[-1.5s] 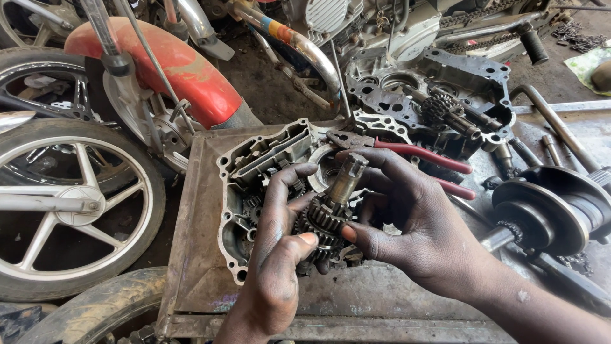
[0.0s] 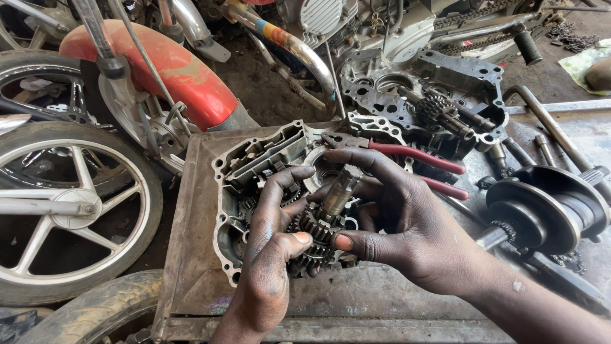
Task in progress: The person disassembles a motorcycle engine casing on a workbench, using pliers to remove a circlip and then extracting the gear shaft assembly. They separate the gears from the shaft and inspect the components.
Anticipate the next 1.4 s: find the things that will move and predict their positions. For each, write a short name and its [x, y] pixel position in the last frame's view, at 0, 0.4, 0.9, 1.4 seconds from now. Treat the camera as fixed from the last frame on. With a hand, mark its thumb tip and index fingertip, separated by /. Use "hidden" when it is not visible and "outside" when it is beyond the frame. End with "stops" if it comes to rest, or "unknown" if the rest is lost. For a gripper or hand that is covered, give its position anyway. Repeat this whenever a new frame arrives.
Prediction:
right hand: [333, 244]/[323, 158] [331, 238]/[318, 168] [324, 251]/[326, 165] [324, 259]/[326, 172]

